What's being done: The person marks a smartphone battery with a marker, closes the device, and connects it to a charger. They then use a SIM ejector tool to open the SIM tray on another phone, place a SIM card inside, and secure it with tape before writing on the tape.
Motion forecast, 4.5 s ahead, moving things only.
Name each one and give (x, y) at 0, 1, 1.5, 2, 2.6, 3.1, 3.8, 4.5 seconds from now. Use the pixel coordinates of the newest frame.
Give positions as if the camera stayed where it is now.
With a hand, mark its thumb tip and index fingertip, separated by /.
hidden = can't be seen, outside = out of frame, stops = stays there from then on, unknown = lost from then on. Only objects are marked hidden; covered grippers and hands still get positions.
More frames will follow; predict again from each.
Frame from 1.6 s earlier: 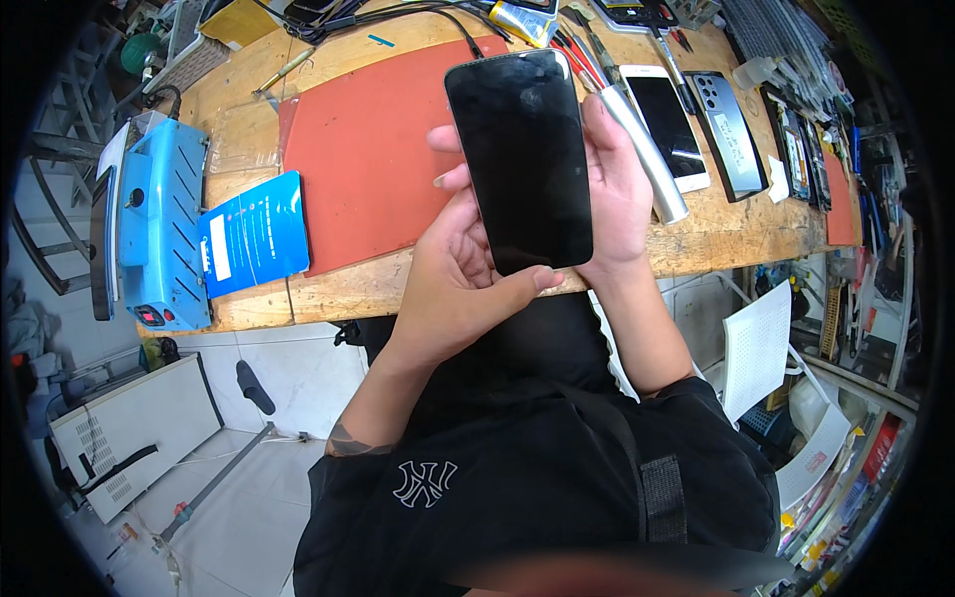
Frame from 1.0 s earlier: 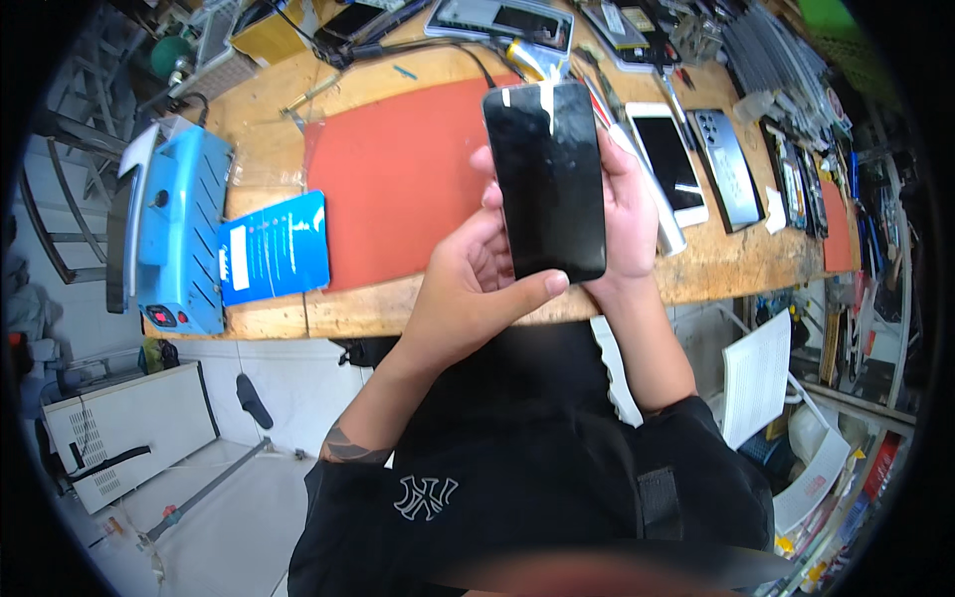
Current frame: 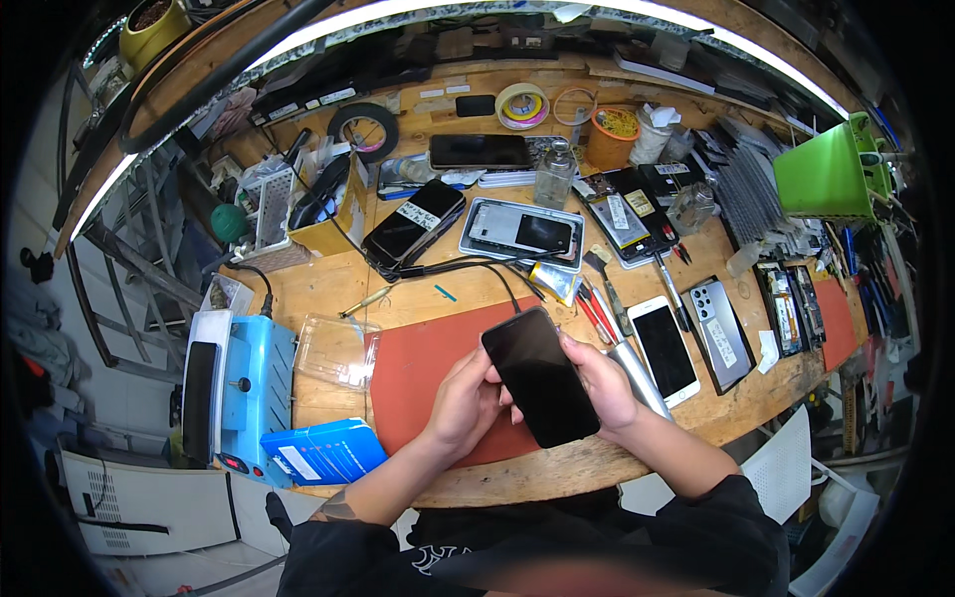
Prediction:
left hand: (480, 337)/(513, 355) (466, 333)/(507, 364) (474, 333)/(499, 373) (473, 332)/(521, 367) (472, 332)/(503, 376) (475, 333)/(502, 377) (475, 333)/(504, 376) (476, 332)/(516, 372)
right hand: (562, 332)/(504, 355) (575, 331)/(513, 352) (577, 332)/(519, 346) (581, 332)/(520, 354) (585, 329)/(524, 342) (586, 326)/(519, 351) (575, 334)/(521, 352) (574, 333)/(518, 349)

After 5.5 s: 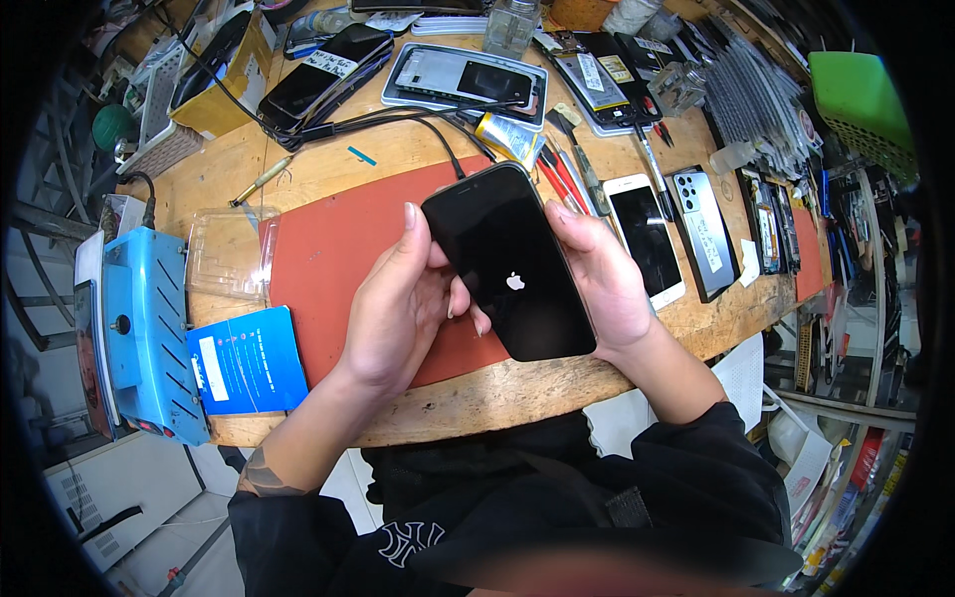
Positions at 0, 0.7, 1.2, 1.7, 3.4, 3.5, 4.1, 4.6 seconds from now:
left hand: (401, 205)/(442, 264) (401, 204)/(440, 262) (402, 203)/(440, 261) (403, 203)/(441, 262) (403, 205)/(442, 263) (404, 205)/(442, 263) (397, 207)/(476, 243) (404, 193)/(461, 245)

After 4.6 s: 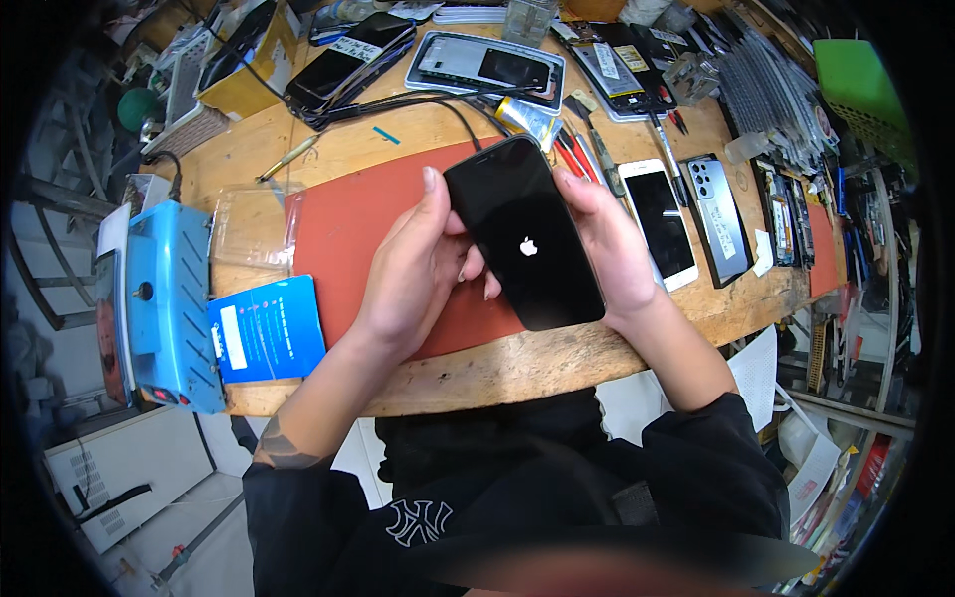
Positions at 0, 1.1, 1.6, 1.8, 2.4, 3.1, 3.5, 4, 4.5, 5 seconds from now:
black iPhone: (524, 233) (427, 152) (359, 152) (381, 162) (448, 361) (444, 409) (445, 406) (453, 400) (456, 402) (464, 395)
clear plastic compartment box: hidden hidden hidden hidden (464, 245) (447, 273) (446, 277) (449, 277) (455, 275) (458, 277)
left hand: (426, 167)/(480, 217) (432, 183)/(442, 172) (361, 133)/(388, 119) (336, 122)/(406, 123) (438, 311)/(468, 288) (450, 365)/(440, 328) (458, 368)/(429, 290) (469, 372)/(437, 289) (481, 378)/(442, 288) (483, 374)/(450, 287)
right hand: (559, 172)/(475, 203) outside outside outside (545, 262)/(492, 252) (504, 289)/(476, 258) (494, 287)/(487, 263) (503, 256)/(498, 244) (507, 296)/(511, 283) (501, 297)/(499, 282)

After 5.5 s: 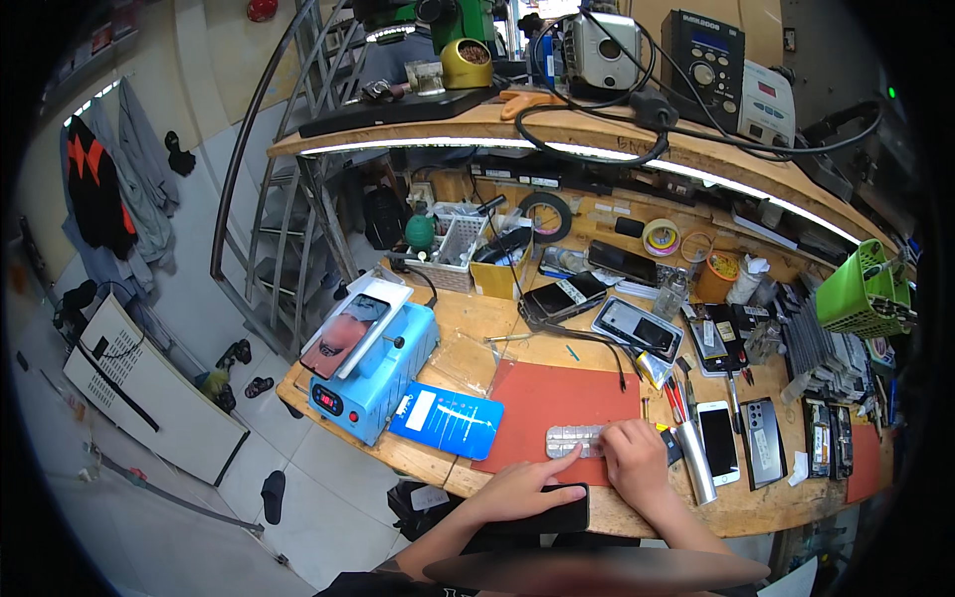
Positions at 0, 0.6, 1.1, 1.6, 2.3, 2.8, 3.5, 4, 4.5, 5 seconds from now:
left hand: (581, 493)/(576, 447) (575, 493)/(569, 450) (581, 502)/(573, 450) (581, 516)/(575, 454) (580, 520)/(574, 454) (569, 514)/(557, 437) (577, 504)/(553, 431) (585, 505)/(556, 433) (572, 496)/(550, 430) (574, 497)/(551, 431)
right hand: (607, 447)/(606, 440) (604, 466)/(599, 447) (609, 463)/(604, 449) (607, 468)/(607, 454) (604, 480)/(600, 455) (605, 435)/(605, 419) (606, 443)/(613, 443) (607, 438)/(611, 427) (591, 437)/(593, 431) (600, 448)/(606, 438)

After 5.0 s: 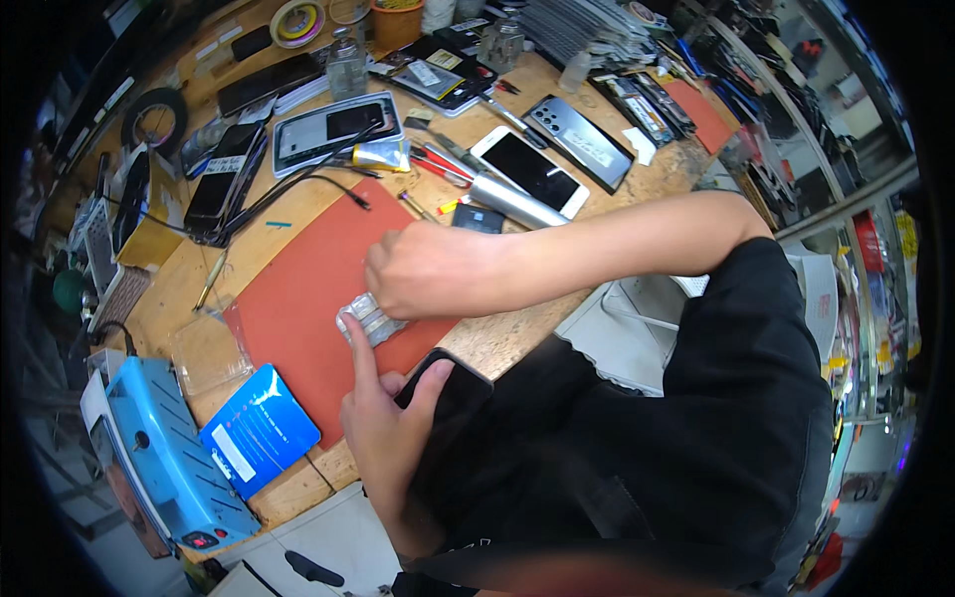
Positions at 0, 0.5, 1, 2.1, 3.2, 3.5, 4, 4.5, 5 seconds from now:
black iPhone: (440, 406) (448, 394) (447, 398) (448, 398) (449, 401) (444, 402) (445, 400) (435, 407) (416, 410)
clear plastic compartment box: (382, 310) (399, 301) (399, 304) (398, 303) (401, 300) (396, 301) (395, 304) (396, 302) (361, 167)
left hand: (440, 365)/(344, 325) (453, 361)/(349, 320) (460, 363)/(351, 320) (459, 364)/(351, 321) (461, 362)/(355, 315) (459, 359)/(354, 319) (457, 362)/(353, 322) (442, 358)/(346, 322) (410, 368)/(377, 326)
right hand: (408, 290)/(403, 274) (381, 261)/(380, 253) (410, 282)/(403, 272) (410, 258)/(399, 255) (349, 242)/(345, 236) (391, 258)/(396, 250) (413, 279)/(404, 270) (437, 319)/(403, 277) (382, 177)/(373, 128)

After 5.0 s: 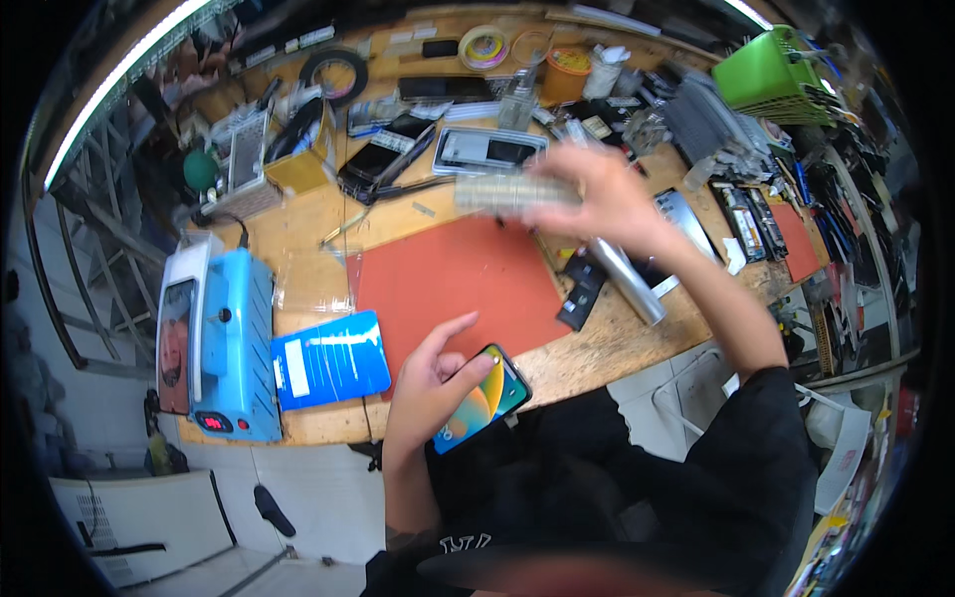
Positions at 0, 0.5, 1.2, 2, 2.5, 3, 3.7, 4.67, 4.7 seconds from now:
black iPhone: (476, 400) (491, 405) (490, 407) (489, 404) stops
small black card holder: hidden hidden hidden hidden outside (450, 47) (482, 99) (462, 54) (451, 51)
left hand: (490, 363)/(474, 322) (507, 378)/(496, 343) (511, 379)/(499, 348) (508, 377)/(497, 350) (509, 368)/(495, 341) (502, 368)/(491, 344) (503, 367)/(488, 342) (508, 374)/(494, 342) (509, 374)/(495, 342)
right hand: (529, 208)/(533, 167) outside outside outside outside (458, 45)/(452, 33) (497, 98)/(477, 90) (474, 75)/(440, 62) (457, 72)/(425, 57)

